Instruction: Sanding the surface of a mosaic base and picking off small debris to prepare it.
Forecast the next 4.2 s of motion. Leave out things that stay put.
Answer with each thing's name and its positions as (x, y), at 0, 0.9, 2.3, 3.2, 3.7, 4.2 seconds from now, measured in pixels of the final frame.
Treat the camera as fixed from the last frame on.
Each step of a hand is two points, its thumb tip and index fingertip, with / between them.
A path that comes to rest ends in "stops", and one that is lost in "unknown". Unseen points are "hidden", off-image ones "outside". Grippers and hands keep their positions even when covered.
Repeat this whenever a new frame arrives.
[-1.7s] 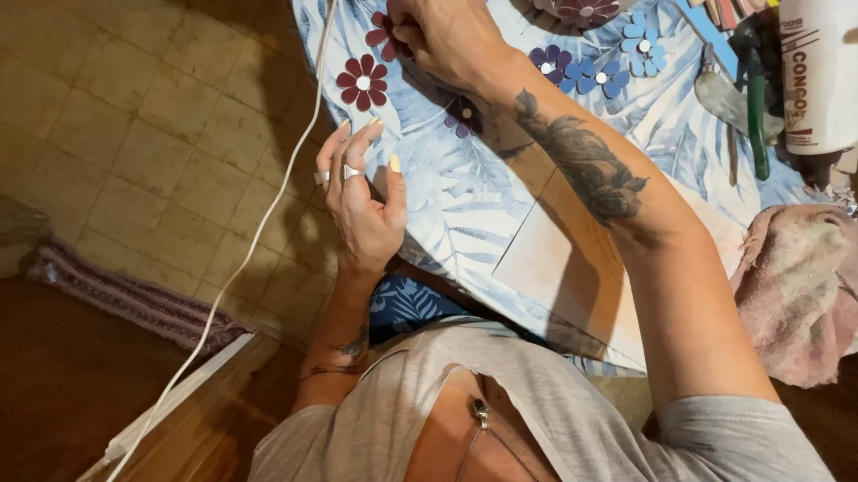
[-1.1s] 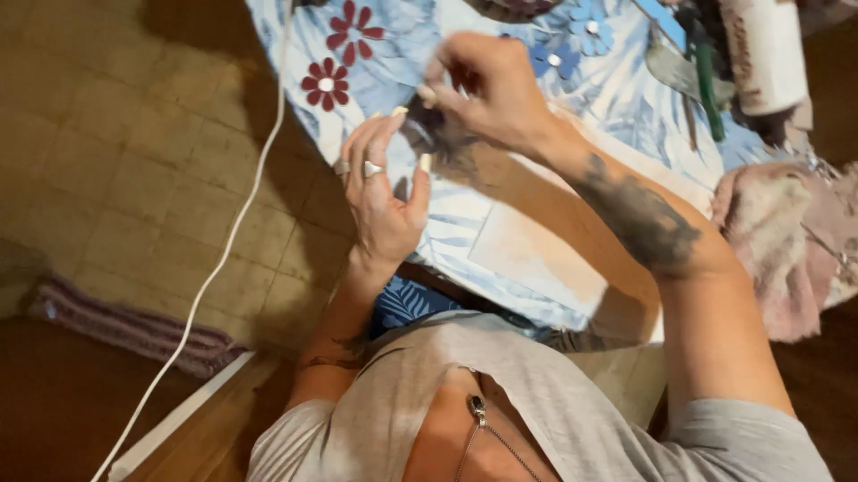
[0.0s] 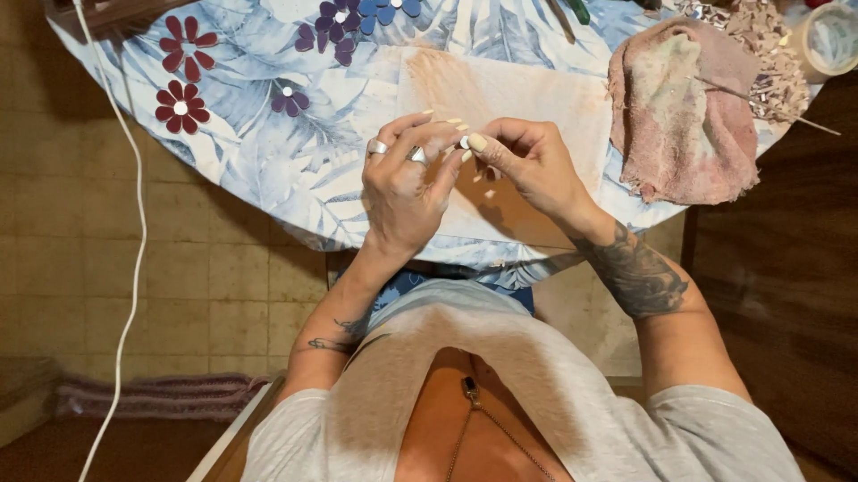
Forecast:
small round white mosaic tile: (464, 142) (469, 153) hidden hidden hidden (507, 180)
left hand: (465, 148)/(463, 134) (468, 162)/(465, 152) (471, 252)/(474, 206) (474, 265)/(470, 208) (478, 271)/(471, 207) (482, 259)/(474, 202)
right hand: (470, 141)/(468, 153) (473, 143)/(476, 167) (511, 205)/(523, 200) (466, 170)/(478, 164) (544, 212)/(551, 206) (505, 182)/(512, 195)

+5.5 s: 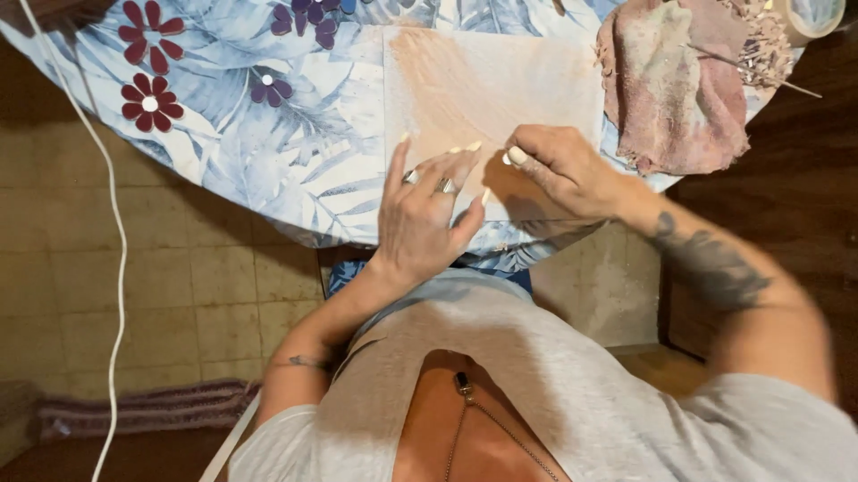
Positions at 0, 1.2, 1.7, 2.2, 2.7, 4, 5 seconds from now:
left hand: (480, 197)/(476, 156) (469, 226)/(462, 186) (468, 240)/(459, 189) (461, 247)/(457, 188) (470, 250)/(459, 192) (473, 219)/(463, 180) (470, 239)/(460, 180)
right hand: (510, 161)/(517, 167) (480, 168)/(488, 167) (496, 174)/(508, 171) (435, 127)/(452, 134) (539, 192)/(546, 186) (471, 160)/(482, 158) (389, 39)/(408, 60)

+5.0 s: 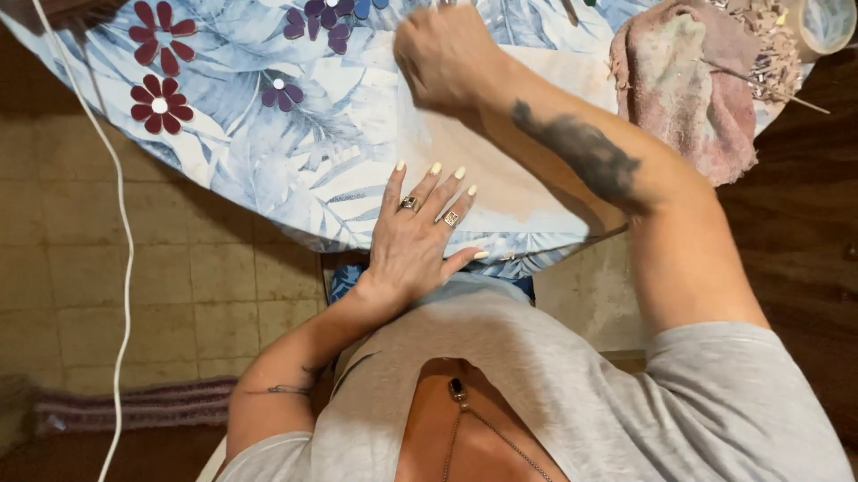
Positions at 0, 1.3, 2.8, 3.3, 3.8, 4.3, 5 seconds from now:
left hand: (481, 248)/(472, 189) (510, 196)/(510, 188) (479, 241)/(473, 192) (480, 242)/(474, 192) (481, 246)/(473, 188) (484, 234)/(473, 185) (496, 200)/(499, 187)
right hand: (405, 45)/(423, 67) (518, 177)/(517, 200) (461, 154)/(466, 152) (549, 202)/(551, 202) (411, 52)/(429, 52) (572, 168)/(586, 169) (513, 180)/(509, 203)

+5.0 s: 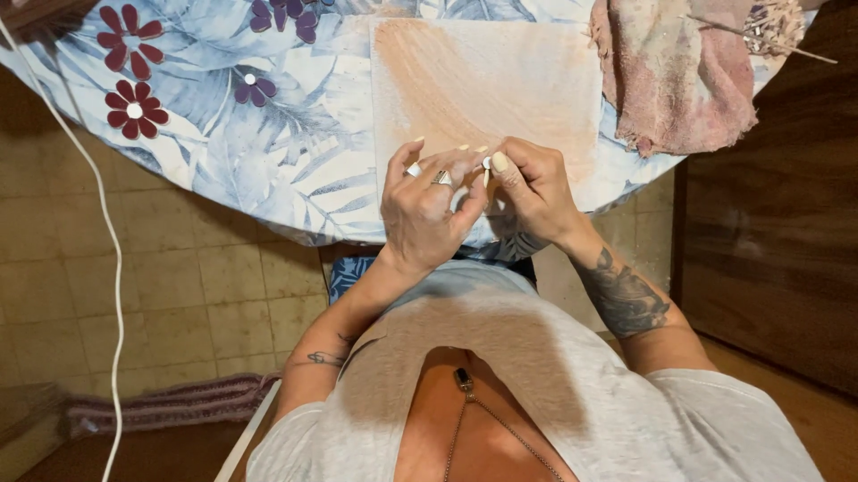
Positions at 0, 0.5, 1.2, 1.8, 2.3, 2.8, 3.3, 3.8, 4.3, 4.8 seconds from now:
small round white mosaic tile: (487, 163) hidden hidden hidden (488, 154) (487, 153) (483, 152) (478, 150) stops
left hand: (476, 180)/(478, 167) (464, 215)/(455, 175) (466, 224)/(455, 178) (464, 229)/(453, 177) (471, 173)/(469, 135) (478, 169)/(482, 154) (469, 211)/(461, 173) (472, 220)/(458, 176) (461, 176)/(465, 133) (464, 169)/(471, 130)
right hand: (491, 158)/(491, 183) (492, 155)/(501, 157) (554, 167)/(560, 164) (500, 174)/(511, 170) (492, 155)/(501, 170) (492, 151)/(499, 168) (474, 151)/(485, 150) (522, 176)/(529, 167) (477, 148)/(473, 172) (473, 147)/(473, 179)

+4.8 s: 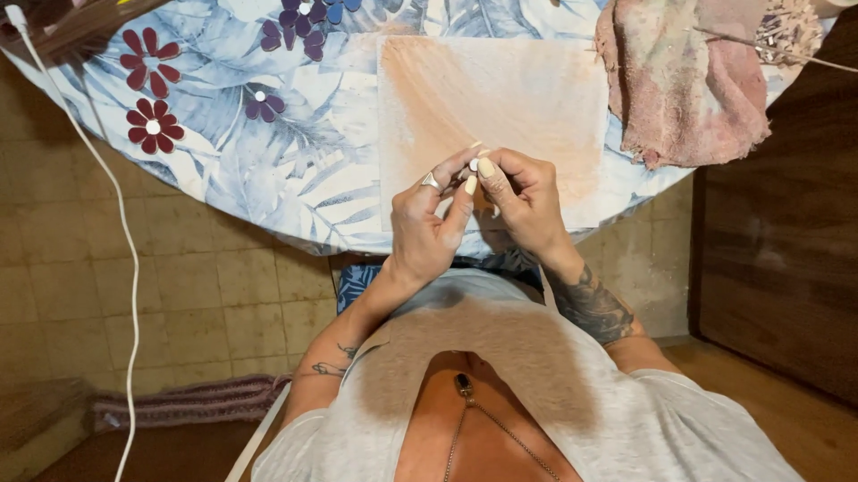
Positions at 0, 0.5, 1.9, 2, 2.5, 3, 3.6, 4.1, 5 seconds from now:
small round white mosaic tile: (475, 165) (473, 173) (481, 168) (481, 168) (464, 165) (460, 168) (460, 183) (468, 184) (481, 186)
left hand: (466, 184)/(474, 145) (467, 191)/(474, 160) (460, 201)/(452, 156) (455, 196)/(456, 149) (454, 181)/(464, 146) (459, 180)/(465, 146) (456, 194)/(466, 157) (444, 217)/(440, 176) (455, 208)/(448, 191)
right hand: (476, 162)/(475, 193) (477, 168)/(478, 192) (516, 156)/(528, 153) (484, 172)/(487, 180) (466, 165)/(470, 193) (469, 168)/(469, 204) (464, 180)/(470, 202) (415, 125)/(441, 127) (486, 188)/(497, 195)

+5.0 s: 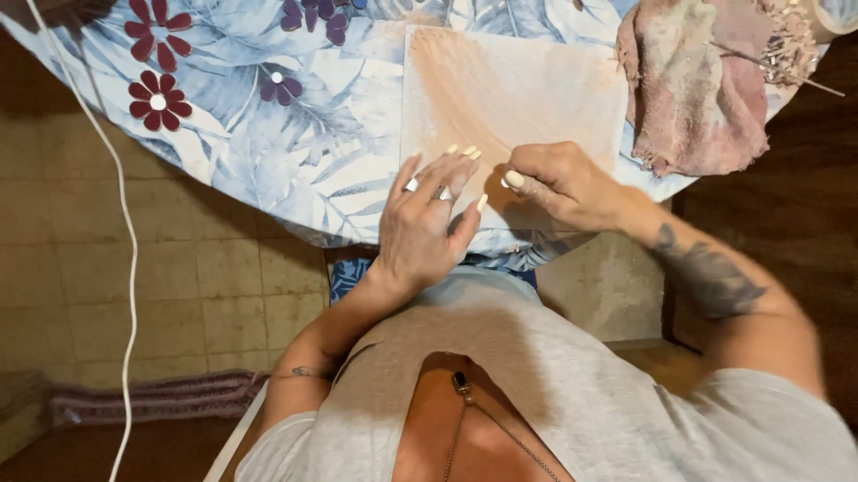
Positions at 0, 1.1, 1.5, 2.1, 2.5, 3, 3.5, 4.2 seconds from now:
small round white mosaic tile: (505, 182) (486, 180) (486, 182) (482, 172) (479, 164) (474, 155) hidden hidden
left hand: (482, 203)/(474, 185) (475, 195)/(476, 182) (480, 197)/(481, 175) (472, 213)/(466, 177) (477, 197)/(469, 154) (460, 176)/(471, 136) (463, 183)/(464, 166) (460, 199)/(455, 161)
right hand: (512, 184)/(520, 192) (485, 174)/(493, 197) (481, 181)/(491, 195) (435, 112)/(454, 120) (505, 150)/(513, 156) (478, 147)/(470, 172) (477, 148)/(481, 157) (607, 204)/(595, 197)

